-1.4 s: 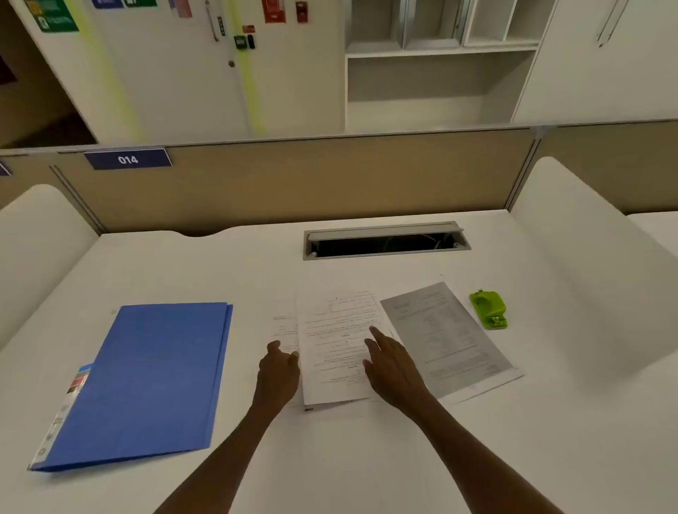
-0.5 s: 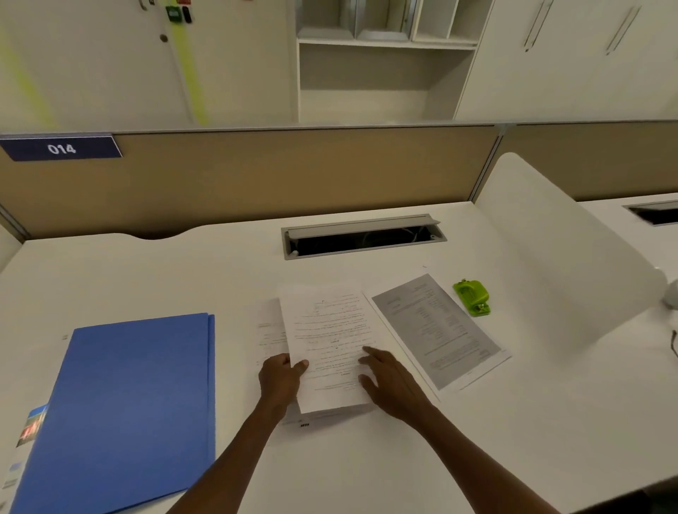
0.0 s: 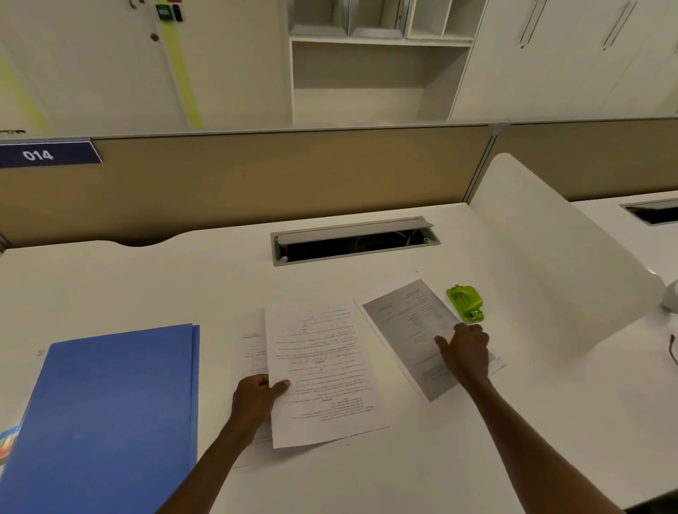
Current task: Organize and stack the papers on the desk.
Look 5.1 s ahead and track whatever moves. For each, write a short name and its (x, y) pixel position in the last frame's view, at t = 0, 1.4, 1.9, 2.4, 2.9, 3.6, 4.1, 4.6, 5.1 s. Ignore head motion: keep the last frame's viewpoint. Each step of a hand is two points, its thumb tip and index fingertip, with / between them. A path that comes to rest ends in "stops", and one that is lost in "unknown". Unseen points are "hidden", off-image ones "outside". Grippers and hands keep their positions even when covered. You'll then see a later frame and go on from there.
white printed sheet: (321, 371) (312, 338) hidden hidden hidden hidden hidden hidden hidden
grey printed sheet: (424, 335) (401, 273) (329, 309) (310, 309) (242, 317) (265, 336) (257, 336) (260, 342) (260, 342)
white sheet with printed tables: hidden (294, 431) (294, 431) (294, 431) (294, 431) (363, 353) stops
left hand: (287, 383)/(283, 387) (271, 348)/(260, 336) (284, 324)/(285, 317) (277, 315)/(271, 307) (215, 324)/(206, 313) (235, 339)/(228, 330) (225, 339)/(220, 328) (227, 344)/(221, 333) (229, 344)/(224, 334)
right hand: (438, 340)/(457, 335) (456, 298)/(457, 297) (387, 324)/(394, 313) (363, 328)/(370, 316) (310, 403)/(325, 355) (385, 378)/(381, 341) (373, 372)/(398, 341) (376, 372)/(401, 342) (379, 370)/(410, 340)

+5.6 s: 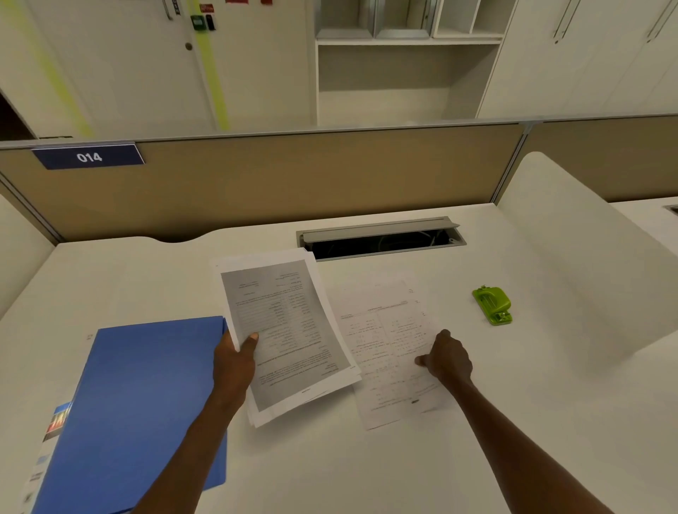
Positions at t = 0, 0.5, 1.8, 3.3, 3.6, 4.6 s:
white sheet with printed tables: (389, 348) (396, 294) (321, 323) (291, 333) (290, 337) hidden
white text sheet (top of the paper stack): hidden (416, 383) (416, 383) (399, 306) (373, 280) (345, 346)
left hand: (255, 333)/(250, 323) (260, 328)/(255, 318) (288, 321)/(286, 311) (259, 328)/(255, 316) (267, 326)/(265, 314) (291, 305)/(306, 314)
right hand: (416, 361)/(439, 347) (450, 295)/(449, 295) (391, 332)/(408, 321) (456, 325)/(455, 323) (430, 305)/(434, 305) (378, 327)/(379, 317)

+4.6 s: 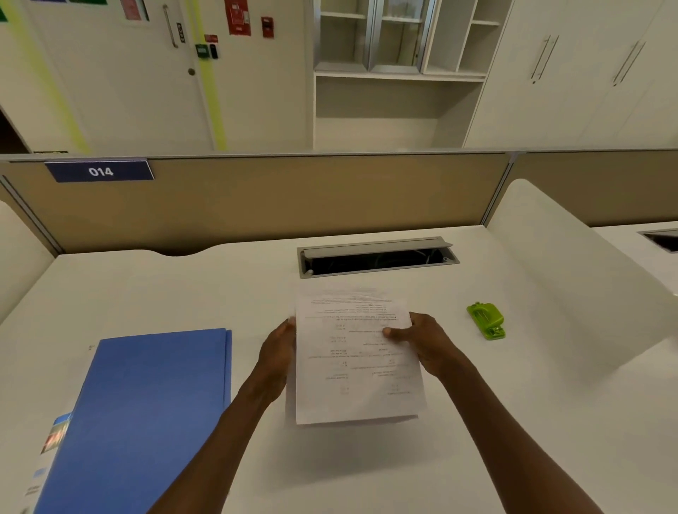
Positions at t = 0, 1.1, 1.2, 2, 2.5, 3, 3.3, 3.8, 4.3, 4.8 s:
white text sheet (top of the paper stack): (355, 353) (365, 287) (367, 302) (369, 322) (378, 320) (383, 320) (389, 304) (390, 314) (393, 308) (399, 325)
left hand: (300, 315)/(314, 324) (327, 301)/(321, 292) (327, 305)/(316, 301) (331, 329)/(321, 322) (339, 338)/(336, 331) (347, 342)/(345, 337) (357, 323)/(348, 318) (351, 322)/(348, 320) (355, 328)/(354, 320) (369, 329)/(367, 323)
right hand: (383, 337)/(382, 328) (405, 291)/(409, 288) (397, 297)/(409, 294) (394, 324)/(401, 307) (402, 333)/(405, 314) (416, 323)/(418, 310) (425, 307)/(424, 292) (423, 318)/(422, 303) (425, 320)/(425, 303) (443, 317)/(443, 303)

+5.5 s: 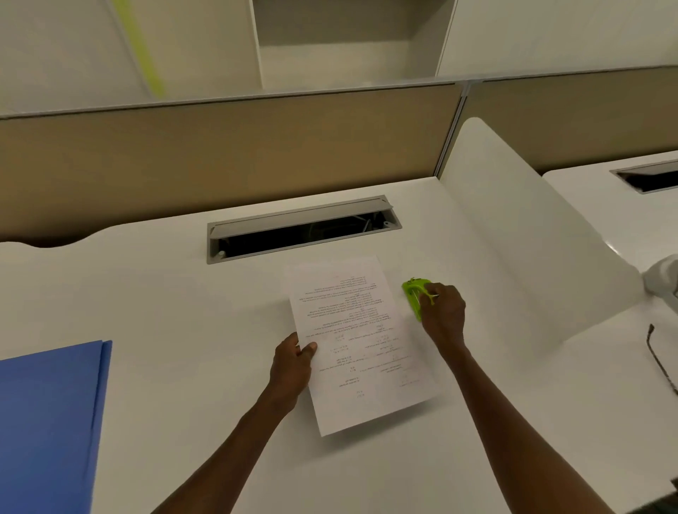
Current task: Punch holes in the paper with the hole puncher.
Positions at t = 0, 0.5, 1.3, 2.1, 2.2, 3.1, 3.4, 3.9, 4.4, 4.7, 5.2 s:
white text sheet (top of the paper stack): (356, 339) (371, 329) (378, 326) (381, 324) (380, 324) (381, 325) (381, 325) (381, 325) (378, 329) (364, 333) (324, 339)
left hand: (313, 343)/(316, 333) (330, 329)/(333, 321) (341, 324)/(343, 316) (344, 322)/(344, 315) (343, 321)/(344, 315) (344, 322)/(345, 316) (345, 322)/(344, 317) (343, 321)/(344, 316) (337, 327)/(339, 323) (323, 333)/(326, 328) (280, 347)/(283, 337)
right hand: (424, 297)/(426, 289) (430, 292)/(432, 282) (430, 292)/(433, 283) (430, 290)/(432, 285) (428, 290)/(432, 285) (424, 294)/(449, 290) (426, 295)/(443, 291) (427, 294)/(437, 293) (431, 294)/(439, 291) (432, 293)/(439, 291) (372, 319)/(373, 337)

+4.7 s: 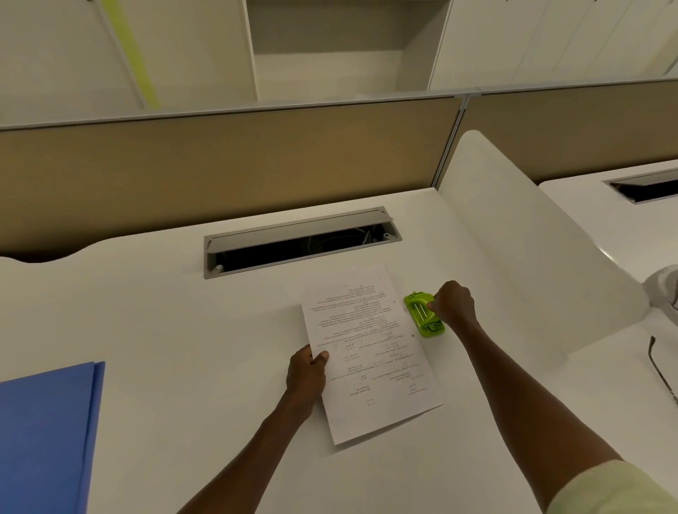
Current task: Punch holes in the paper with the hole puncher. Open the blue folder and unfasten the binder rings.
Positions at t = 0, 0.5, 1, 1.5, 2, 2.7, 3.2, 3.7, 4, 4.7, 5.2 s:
white text sheet (top of the paper stack): (367, 350) (326, 357) (299, 390) (296, 394) (293, 387) stops
blue ring binder folder: (37, 445) (37, 445) (37, 445) (37, 445) (37, 445) (37, 445) (81, 453) (91, 445) (76, 447) outside outside
left hand: (325, 351)/(327, 346) (280, 367)/(283, 356) (239, 390)/(241, 384) (233, 397)/(228, 390) (210, 407)/(201, 405) outside outside outside outside outside outside
right hand: (434, 308)/(441, 305) (375, 336)/(376, 355) (349, 365)/(350, 360) (353, 372)/(345, 372) (363, 365)/(361, 385) (153, 493)/(140, 494) outside outside/(100, 503) (65, 506)/outside outside outside

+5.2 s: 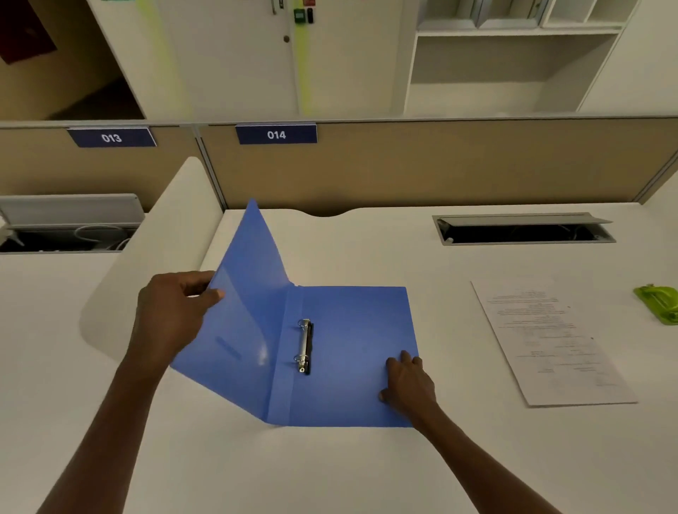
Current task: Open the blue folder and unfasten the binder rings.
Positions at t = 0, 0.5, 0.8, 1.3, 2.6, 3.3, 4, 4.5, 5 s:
blue ring binder folder: (297, 350) (283, 355) (287, 355) stops
left hand: (218, 290)/(221, 277) (217, 372)/(199, 339) (246, 385)/(230, 365) (302, 375)/(282, 353) (298, 386)/(291, 355) (298, 362)/(295, 359) (299, 354)/(280, 349) (291, 352)/(285, 361) (292, 355)/(289, 362)
right hand: (382, 392)/(393, 373) (380, 390)/(390, 366) (382, 391)/(391, 362) (377, 372)/(373, 359) (327, 340)/(305, 320) (311, 362)/(304, 354) (332, 363)/(307, 354) (334, 363)/(311, 354) (333, 362)/(314, 341)

